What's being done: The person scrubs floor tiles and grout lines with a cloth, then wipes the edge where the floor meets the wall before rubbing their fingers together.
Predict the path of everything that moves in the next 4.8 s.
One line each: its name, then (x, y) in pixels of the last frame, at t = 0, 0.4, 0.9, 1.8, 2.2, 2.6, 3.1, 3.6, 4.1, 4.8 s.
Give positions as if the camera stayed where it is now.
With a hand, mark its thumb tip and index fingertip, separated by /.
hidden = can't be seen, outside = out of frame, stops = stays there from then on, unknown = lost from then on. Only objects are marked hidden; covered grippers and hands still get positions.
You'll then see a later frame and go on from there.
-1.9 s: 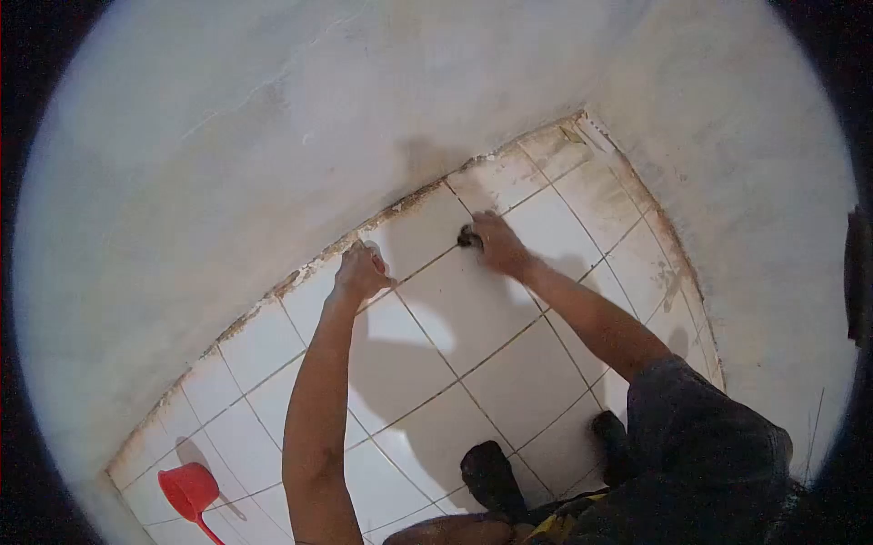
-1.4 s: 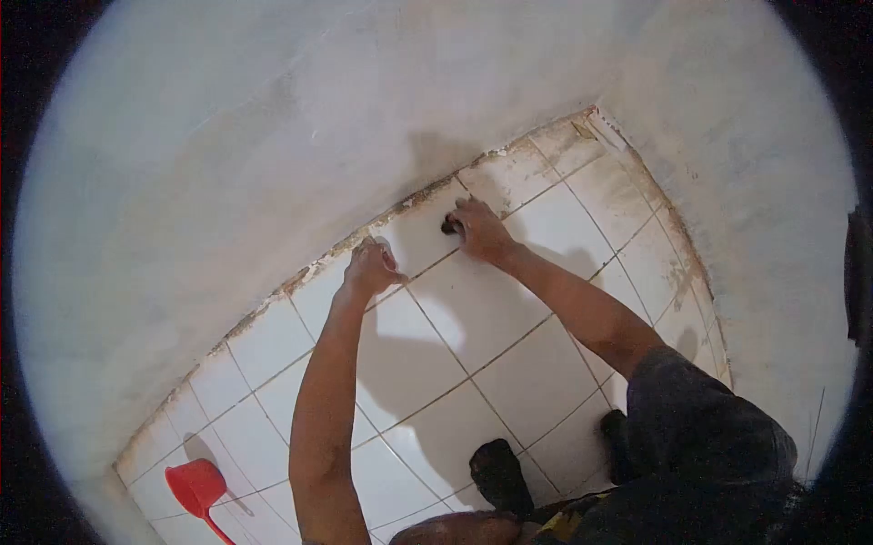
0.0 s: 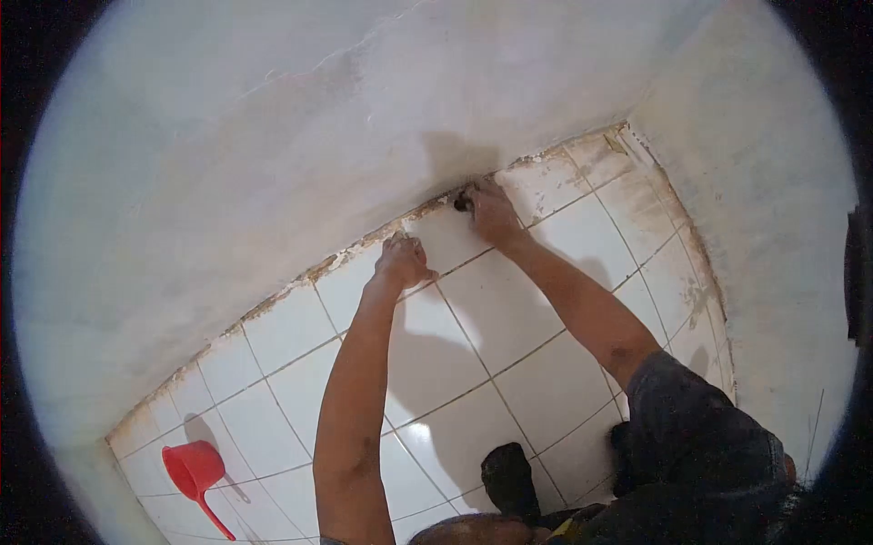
dark cloth with yellow and blue stripes: (465, 202) (473, 213) (498, 206) (466, 229) (509, 195) (497, 192) (485, 206) (493, 218) (505, 277) (515, 308)
right hand: (476, 211)/(468, 197) (468, 213)/(466, 201) (486, 199)/(488, 186) (443, 229)/(440, 209) (514, 203)/(513, 188) (502, 200)/(500, 185) (493, 214)/(488, 203) (500, 220)/(498, 210) (511, 285)/(509, 271) (690, 321)/(687, 299)

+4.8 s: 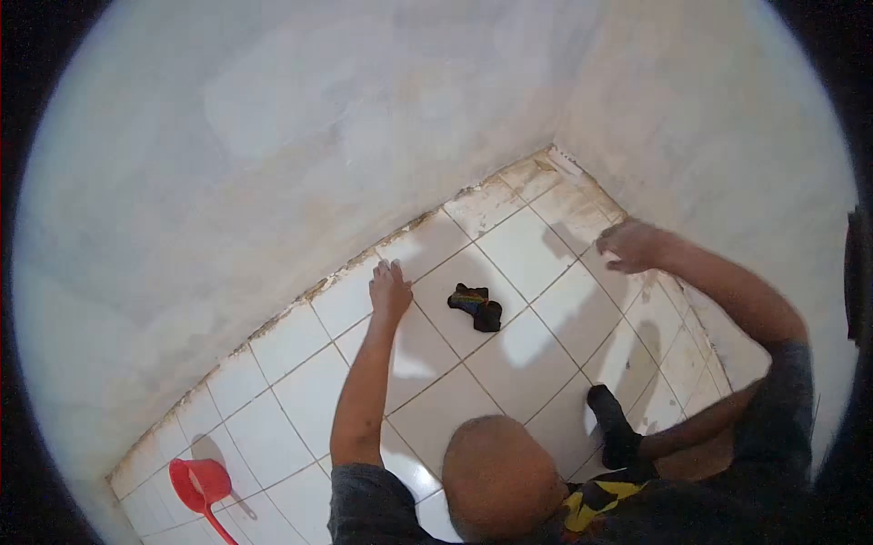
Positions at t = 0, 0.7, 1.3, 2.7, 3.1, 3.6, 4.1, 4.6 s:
left hand: (409, 280)/(397, 276) (436, 292)/(433, 294) (461, 327)/(457, 346) (400, 373)/(398, 366) (508, 356)/(498, 317) (482, 377)/(489, 352) (487, 376)/(495, 359) (490, 389)/(497, 368)
right hand: (609, 269)/(604, 255) (568, 269)/(539, 233) (495, 349)/(485, 343) (465, 262)/(428, 291) (479, 270)/(433, 321) (481, 340)/(460, 351) (455, 332)/(455, 353) (452, 351)/(469, 364)

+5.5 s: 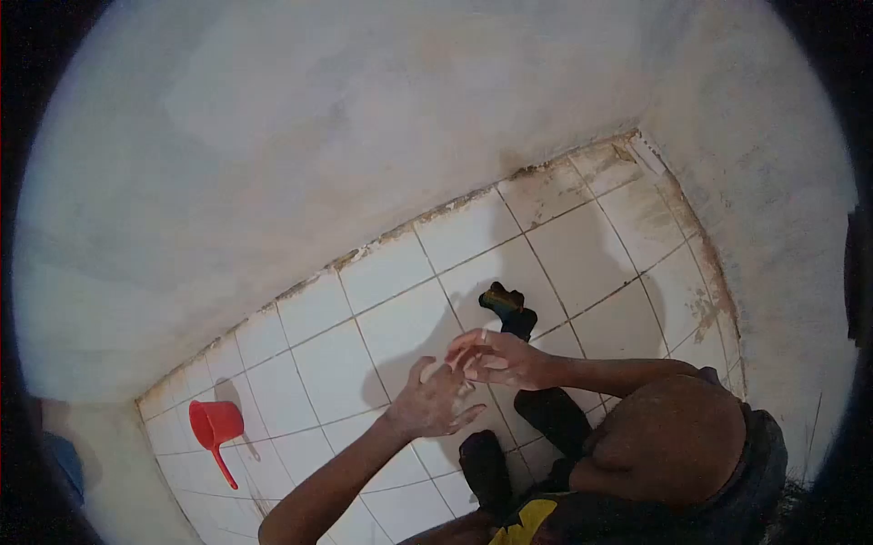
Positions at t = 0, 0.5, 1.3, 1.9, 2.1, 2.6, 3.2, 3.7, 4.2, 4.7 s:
left hand: (473, 403)/(469, 385) (491, 428)/(482, 416) (441, 396)/(435, 391) (434, 377)/(429, 381) (422, 359)/(439, 350) (399, 346)/(439, 343) (400, 349)/(426, 370) (394, 356)/(422, 343) (407, 359)/(423, 344) (410, 364)/(427, 356)
right hand: (470, 376)/(452, 355) (470, 419)/(437, 365) (495, 320)/(494, 309) (502, 292)/(499, 303) (504, 287)/(489, 287) (499, 306)/(490, 297) (515, 287)/(507, 281) (516, 289)/(509, 281) (515, 292)/(508, 284) (506, 313)/(498, 289)

